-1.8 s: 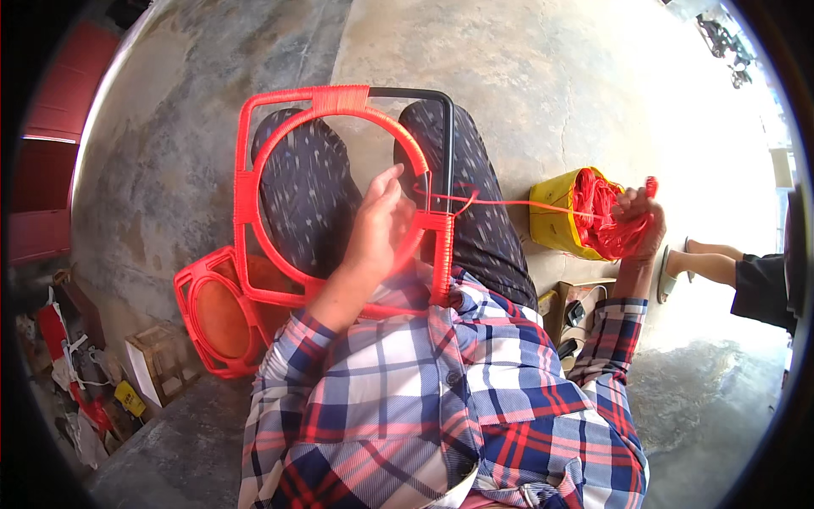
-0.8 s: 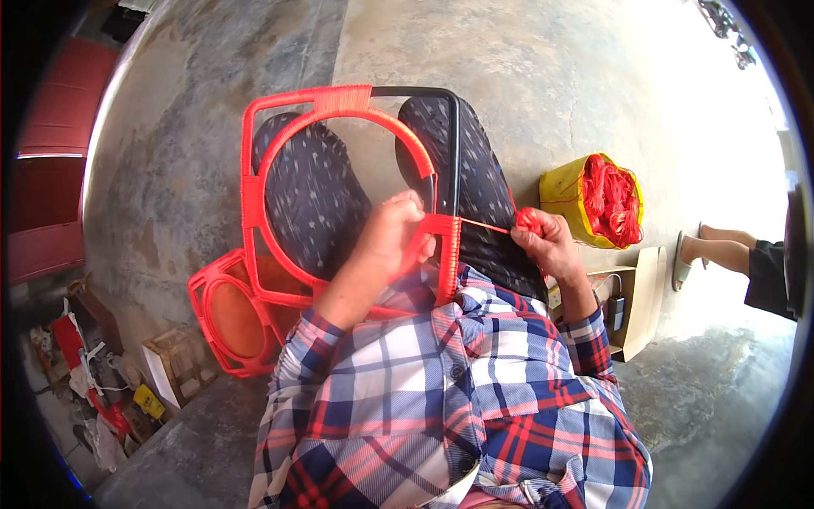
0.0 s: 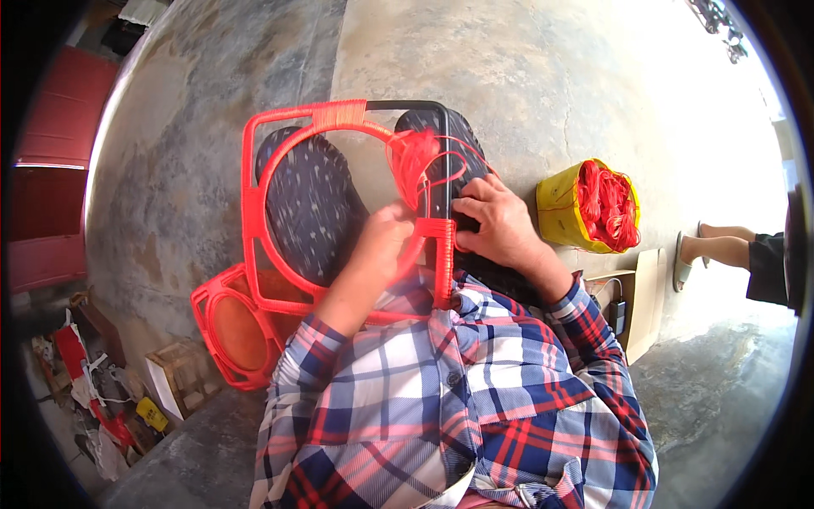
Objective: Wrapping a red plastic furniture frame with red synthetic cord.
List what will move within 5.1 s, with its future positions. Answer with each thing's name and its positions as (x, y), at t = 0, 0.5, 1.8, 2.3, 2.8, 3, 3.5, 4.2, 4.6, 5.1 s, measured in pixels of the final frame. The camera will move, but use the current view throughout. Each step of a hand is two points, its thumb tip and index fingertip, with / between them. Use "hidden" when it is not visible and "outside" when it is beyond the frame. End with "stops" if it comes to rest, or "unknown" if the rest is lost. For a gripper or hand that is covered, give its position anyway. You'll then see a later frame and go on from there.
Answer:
bundle of red synthetic cord: (412, 163) (632, 246) (473, 257) (410, 206) (551, 212) (632, 203) (493, 204) (508, 180) (398, 165) (595, 250)
left hand: (418, 220)/(422, 205) (415, 212)/(429, 196) (405, 210)/(426, 188) (386, 202)/(395, 202) (388, 194)/(397, 188) (399, 190)/(412, 177) (413, 213)/(421, 209) (407, 200)/(413, 188) (421, 218)/(424, 201) (420, 215)/(429, 198)
right hand: (462, 229)/(463, 213) (652, 226)/(639, 209) (480, 263)/(461, 231) (453, 202)/(455, 152) (574, 200)/(562, 189) (637, 171)/(629, 173) (478, 217)/(483, 217) (445, 198)/(435, 186) (462, 229)/(460, 206) (619, 203)/(608, 201)

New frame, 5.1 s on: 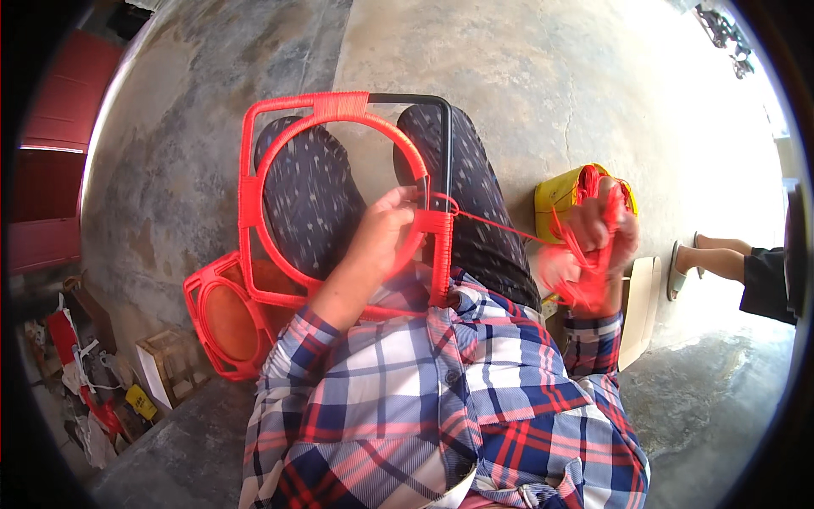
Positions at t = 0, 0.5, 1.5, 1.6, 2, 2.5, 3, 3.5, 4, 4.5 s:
bundle of red synthetic cord: (594, 255) (473, 204) (494, 254) (474, 230) (451, 175) (601, 198) (533, 218) (528, 200) (443, 188) (447, 188)
left hand: (418, 211)/(428, 194) (426, 217)/(423, 213) (418, 208)/(433, 205) (404, 201)/(415, 202) (387, 191)/(397, 197) (403, 181)/(426, 176) (406, 202)/(415, 202) (407, 206)/(424, 196) (406, 226)/(424, 227) (407, 220)/(431, 213)
right hand: (620, 209)/(608, 206) (467, 216)/(475, 201) (458, 222)/(459, 180) (462, 208)/(470, 150) (458, 202)/(455, 181) (615, 171)/(603, 173) (520, 216)/(520, 221) (509, 201)/(505, 198) (434, 206)/(432, 205) (436, 207)/(429, 202)

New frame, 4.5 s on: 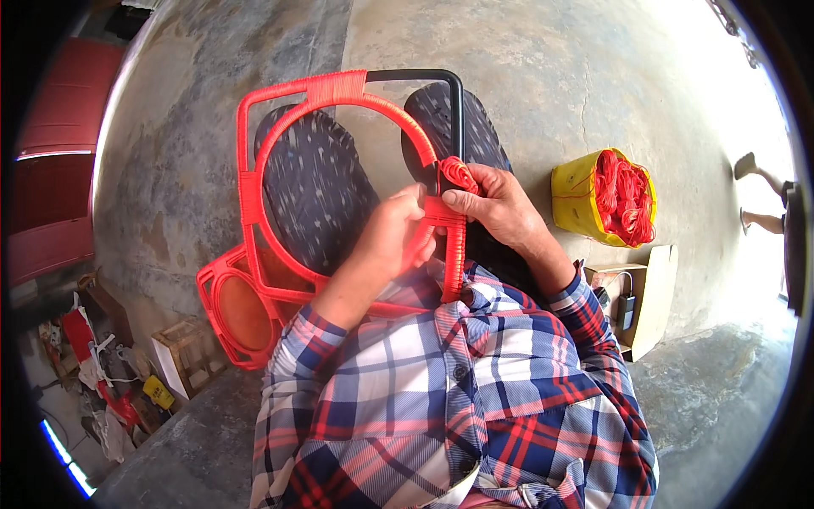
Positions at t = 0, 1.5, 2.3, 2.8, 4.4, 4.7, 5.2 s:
bundle of red synthetic cord: (458, 176) (470, 183) (546, 174) (483, 155) (634, 241) (501, 209) (579, 187)
left hand: (417, 209)/(442, 201) (427, 200)/(430, 206) (421, 198)/(434, 200) (389, 173)/(390, 150) (431, 189)/(443, 173) (433, 201)/(441, 189) (430, 195)/(435, 192)
right hand: (447, 196)/(440, 190) (456, 200)/(465, 211) (532, 165)/(527, 170) (409, 196)/(402, 167) (670, 224)/(660, 209) (496, 190)/(494, 190) (584, 166)/(580, 165)

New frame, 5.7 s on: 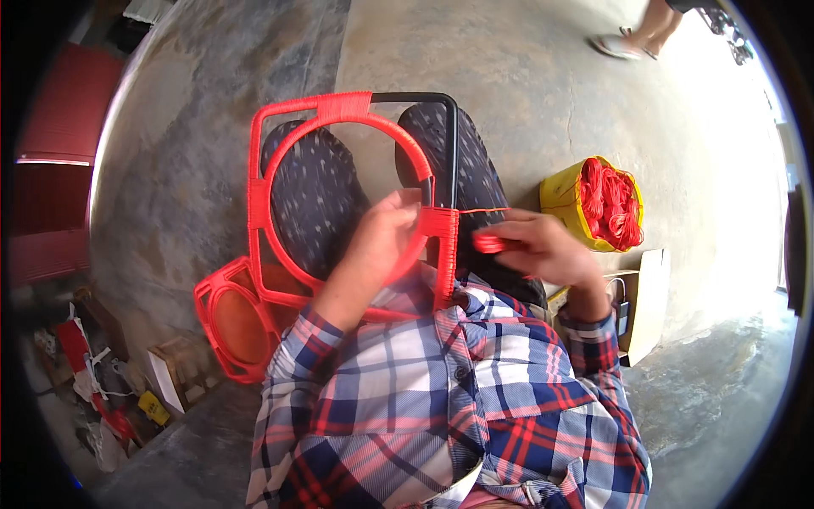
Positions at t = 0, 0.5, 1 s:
bundle of red synthetic cord: (491, 242) (410, 195) (594, 184)
left hand: (417, 201)/(429, 193) (396, 195)/(404, 199) (392, 189)/(402, 181)
right hand: (514, 253)/(502, 225) (457, 195)/(457, 156) (597, 184)/(585, 172)

